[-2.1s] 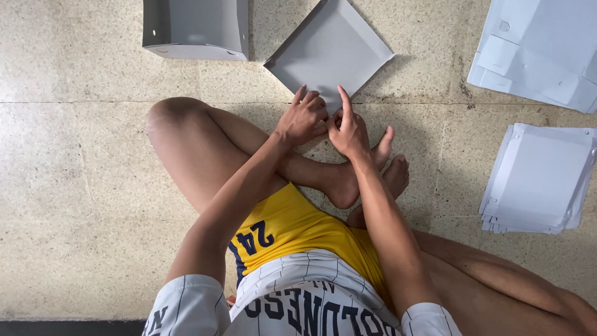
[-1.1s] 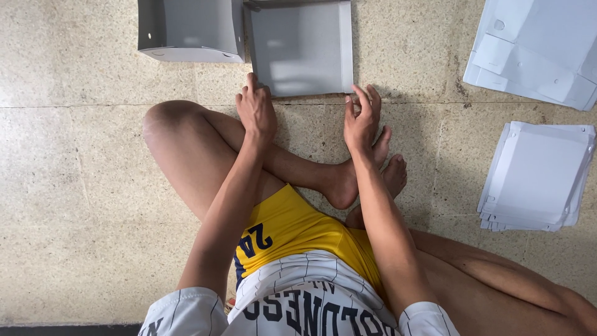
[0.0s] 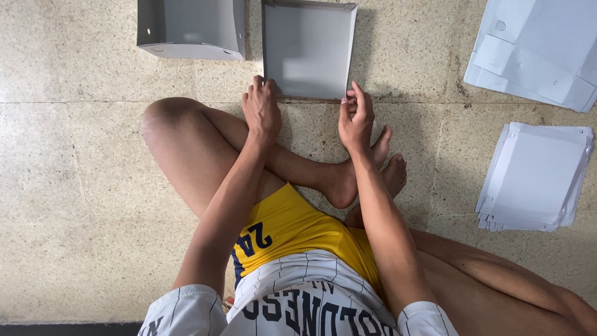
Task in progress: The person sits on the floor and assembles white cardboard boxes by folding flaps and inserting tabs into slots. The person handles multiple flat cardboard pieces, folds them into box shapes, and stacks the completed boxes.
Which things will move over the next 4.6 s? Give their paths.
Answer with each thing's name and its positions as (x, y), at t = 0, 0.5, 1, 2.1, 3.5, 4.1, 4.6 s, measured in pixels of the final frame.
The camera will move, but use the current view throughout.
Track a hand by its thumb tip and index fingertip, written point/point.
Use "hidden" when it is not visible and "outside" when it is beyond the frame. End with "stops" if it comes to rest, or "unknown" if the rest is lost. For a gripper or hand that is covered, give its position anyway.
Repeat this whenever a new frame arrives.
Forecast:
shallow white cardboard box lid with grey inside: (308, 50) (319, 49) (319, 51) (321, 52) (348, 52) (366, 70) (356, 60)
left hand: (264, 102)/(272, 89) (273, 94)/(274, 79) (279, 93)/(277, 81) (281, 92)/(283, 83) (329, 107)/(323, 104) (392, 136)/(385, 121) (391, 111)/(388, 103)
right hand: (346, 100)/(353, 84) (343, 101)/(355, 83) (343, 98)/(351, 84) (344, 100)/(355, 82) (359, 81)/(363, 86) (384, 123)/(396, 97) (389, 100)/(394, 86)

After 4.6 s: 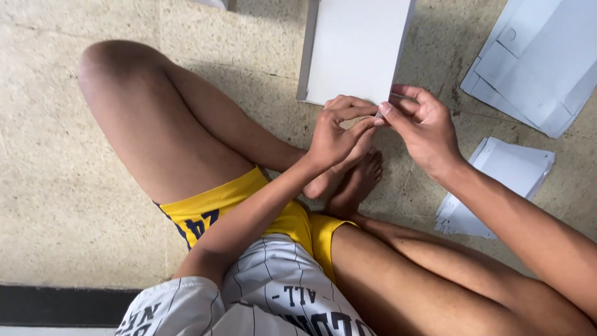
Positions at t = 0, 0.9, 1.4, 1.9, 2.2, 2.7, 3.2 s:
shallow white cardboard box lid with grey inside: (354, 49) (362, 51) (356, 52) (353, 52) (352, 54) (369, 55) (384, 77)
left hand: (382, 118)/(380, 108) (380, 116)/(386, 107) (378, 114)/(381, 109) (376, 116)/(380, 107) (377, 123)/(381, 115) (377, 125)/(378, 121) (360, 148)/(363, 140)
right hand: (382, 105)/(389, 87) (393, 109)/(390, 111) (390, 116)/(392, 109) (389, 128)/(386, 117) (386, 132)/(383, 119) (382, 135)/(409, 88) (398, 116)/(446, 72)

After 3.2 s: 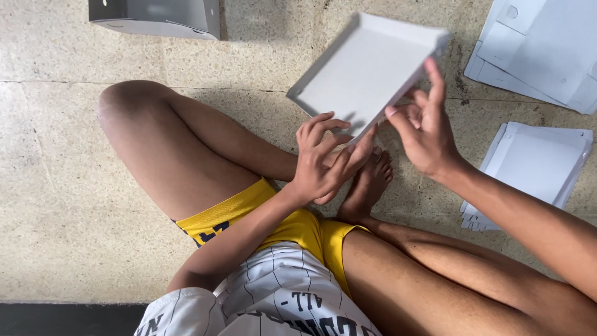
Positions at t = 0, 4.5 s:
shallow white cardboard box lid with grey inside: (366, 77) (327, 32)
left hand: (350, 149)/(353, 141) (357, 132)/(367, 154)
right hand: (388, 113)/(430, 63) (386, 53)/(385, 39)

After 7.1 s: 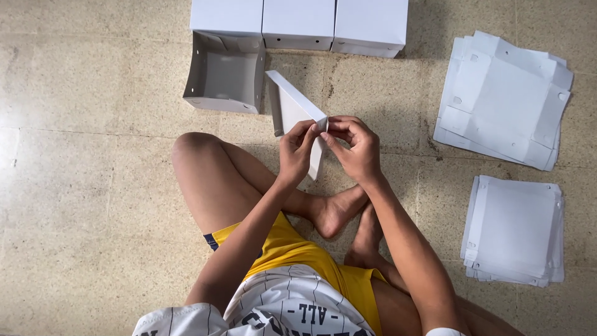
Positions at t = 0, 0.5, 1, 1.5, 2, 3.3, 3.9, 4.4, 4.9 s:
shallow white cardboard box lid with grey inside: (297, 119) (292, 125) (293, 123) (314, 107) (295, 124) (336, 103) stops
left hand: (314, 124)/(321, 123) (324, 130)/(326, 128) (326, 127)/(329, 127) (349, 130)/(352, 116) (281, 162)/(287, 147) (204, 228)/(195, 212) (211, 206)/(197, 188) outside (341, 29)/(336, 8)
right hand: (323, 134)/(330, 124) (330, 131)/(332, 126) (329, 133)/(336, 129) (349, 133)/(357, 114) (323, 151)/(318, 136) (358, 106)/(362, 83) (460, 56)/(452, 33) (454, 131)/(457, 136) (399, 154)/(403, 153)

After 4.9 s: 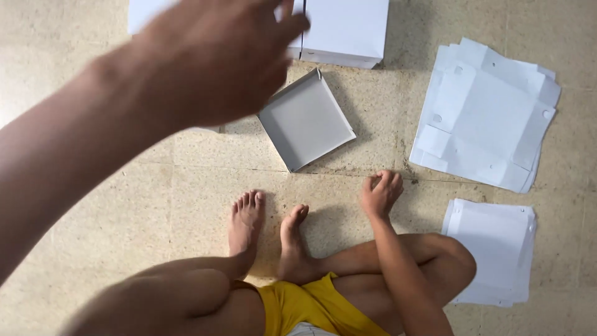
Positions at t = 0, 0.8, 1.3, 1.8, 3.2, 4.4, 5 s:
shallow white cardboard box lid with grey inside: (307, 120) (316, 115) (320, 119) (317, 122) (311, 132) (307, 121) (298, 113)
left hand: (290, 84)/(286, 53) (341, 163)/(343, 149) (332, 174)/(330, 164) (331, 175)/(329, 164) (328, 179)/(324, 176) (327, 172)/(325, 169) (327, 157)/(327, 154)
right hand: (375, 176)/(379, 176) (380, 162)/(386, 164) (338, 157)/(346, 159) (343, 152)/(343, 162) (334, 173)/(337, 170) (331, 168)/(329, 169) (333, 154)/(326, 153)

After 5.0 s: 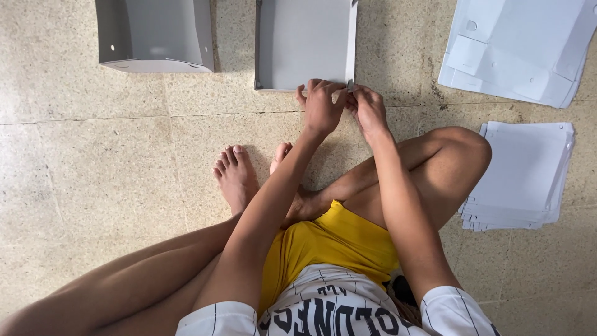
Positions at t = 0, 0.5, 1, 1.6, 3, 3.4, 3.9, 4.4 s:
left hand: (347, 91)/(345, 88) (348, 86)/(347, 84) (349, 84)/(347, 85) (347, 87)/(348, 90) (350, 80)/(350, 82) (344, 89)/(342, 90) (341, 89)/(342, 91) (334, 98)/(334, 100)
right hand: (353, 86)/(345, 86) (353, 81)/(348, 81) (353, 82)/(347, 86) (351, 89)/(349, 91) (354, 80)/(353, 81) (343, 88)/(344, 89) (343, 90)/(342, 94) (340, 107)/(335, 100)

